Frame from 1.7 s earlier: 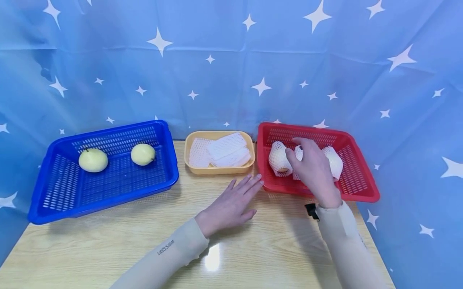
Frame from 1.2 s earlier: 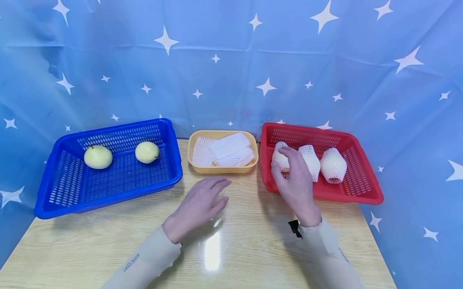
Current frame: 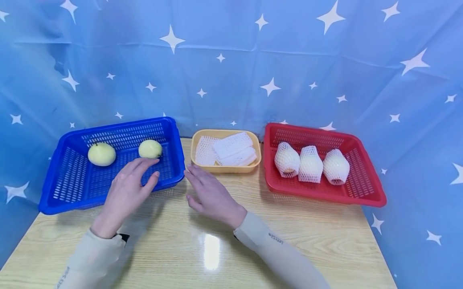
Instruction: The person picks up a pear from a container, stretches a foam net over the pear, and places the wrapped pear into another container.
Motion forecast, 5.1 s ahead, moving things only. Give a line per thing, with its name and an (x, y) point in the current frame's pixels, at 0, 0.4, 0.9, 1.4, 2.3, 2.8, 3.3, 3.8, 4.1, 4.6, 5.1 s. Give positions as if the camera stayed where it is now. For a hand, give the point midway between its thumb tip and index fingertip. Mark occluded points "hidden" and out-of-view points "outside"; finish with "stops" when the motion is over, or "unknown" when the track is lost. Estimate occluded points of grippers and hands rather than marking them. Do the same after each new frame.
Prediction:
pale yellow pear: (150, 149) (150, 149) (150, 149) (150, 149) (157, 152) (156, 154) (151, 151) (164, 133) (171, 132) (193, 147) (213, 178)
left hand: (163, 168) (159, 157) (161, 147) (162, 145) (163, 155) (162, 155) (161, 152) (171, 134) (178, 133) (202, 148) (221, 180)
right hand: (192, 184) (186, 186) (186, 187) (186, 187) (186, 187) (187, 186) (185, 186) (186, 184) (200, 187) (233, 183) (239, 184)

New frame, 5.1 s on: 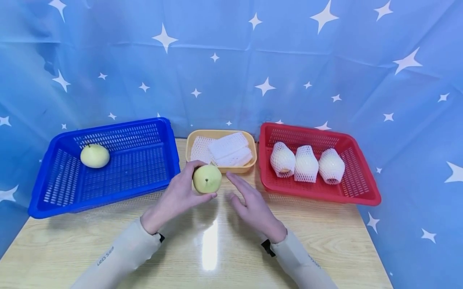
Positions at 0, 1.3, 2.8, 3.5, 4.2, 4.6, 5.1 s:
pale yellow pear: (207, 179) (218, 198) (221, 201) stops
left hand: (216, 181) (226, 199) (217, 186) (219, 175) (220, 177) stops
right hand: (234, 185) (236, 196) (227, 199) (238, 154) (222, 141) (221, 146) (223, 140)

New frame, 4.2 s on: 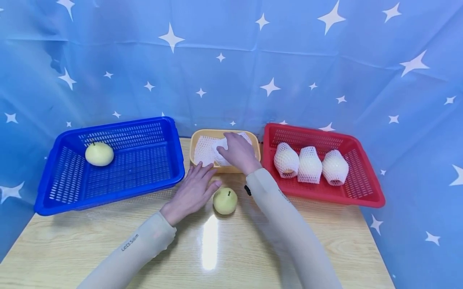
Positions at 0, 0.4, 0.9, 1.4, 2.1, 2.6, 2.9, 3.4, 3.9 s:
white foam net sleeve: (230, 145) (229, 146) (229, 146) (226, 142) (236, 155) (238, 167) (237, 171) (234, 179) (229, 188)
left hand: (224, 177) (225, 178) (225, 179) (224, 179) (221, 165) (223, 163) (226, 168) (222, 166) (222, 164)
right hand: (226, 141) (225, 145) (227, 140) (233, 130) (247, 147) (250, 160) (250, 165) (247, 182) (251, 192)

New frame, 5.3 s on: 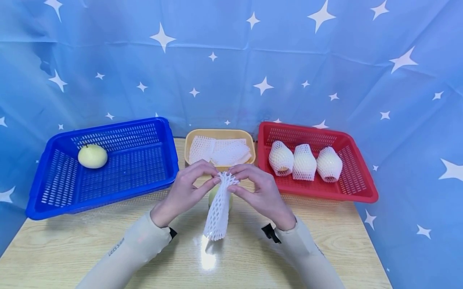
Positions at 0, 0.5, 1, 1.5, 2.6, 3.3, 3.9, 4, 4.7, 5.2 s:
white foam net sleeve: (219, 207) (232, 206) (232, 195) (224, 196) (222, 199) stops
left hand: (225, 179) (214, 177) (216, 176) (216, 181) (213, 185) (212, 188) (212, 190) (212, 191) (211, 188) (212, 197)
right hand: (236, 187) (245, 179) (243, 180) (239, 183) (237, 188) (237, 188) (238, 189) (239, 189) (239, 191) (238, 193)

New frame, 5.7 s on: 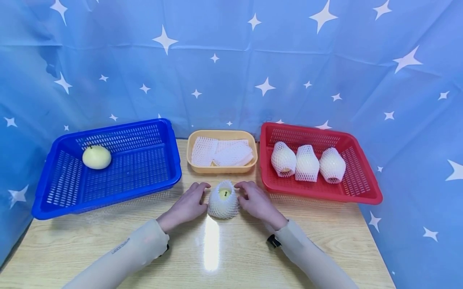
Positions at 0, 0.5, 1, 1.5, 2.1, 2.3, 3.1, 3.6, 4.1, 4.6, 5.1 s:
pale yellow pear: (224, 202) (224, 201) (223, 200) (223, 197) (219, 189) (217, 188) (219, 188) (218, 184) (221, 183) (227, 181) (233, 179)
white foam net sleeve: (223, 201) (224, 201) (223, 199) (223, 197) (219, 187) (217, 185) (219, 186) (219, 184) (222, 183) (227, 181) (234, 179)
left hand: (215, 197) (227, 197) (228, 200) (227, 198) (221, 183) (217, 178) (225, 183) (224, 182) (226, 178) stops
right hand: (242, 193) (233, 198) (231, 201) (232, 199) (237, 191) (236, 194) (240, 194) (238, 203) (246, 183) (243, 174) (244, 172)

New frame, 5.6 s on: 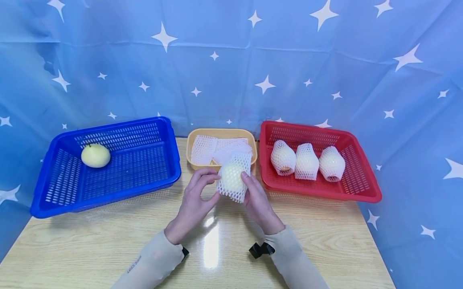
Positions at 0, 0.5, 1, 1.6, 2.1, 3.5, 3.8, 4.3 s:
pale yellow pear: (234, 177) (236, 176) (236, 177) (258, 170) (303, 163) (335, 163) (330, 168) (326, 172)
white foam net sleeve: (234, 177) (237, 176) (236, 179) (258, 170) (303, 163) (335, 163) (330, 168) (326, 172)
left hand: (226, 185) (231, 194) (235, 200) (230, 191) (227, 191) (276, 203) stops
right hand: (245, 170) (248, 168) (245, 170) (268, 162) (314, 156) (340, 167) (336, 173) (333, 177)

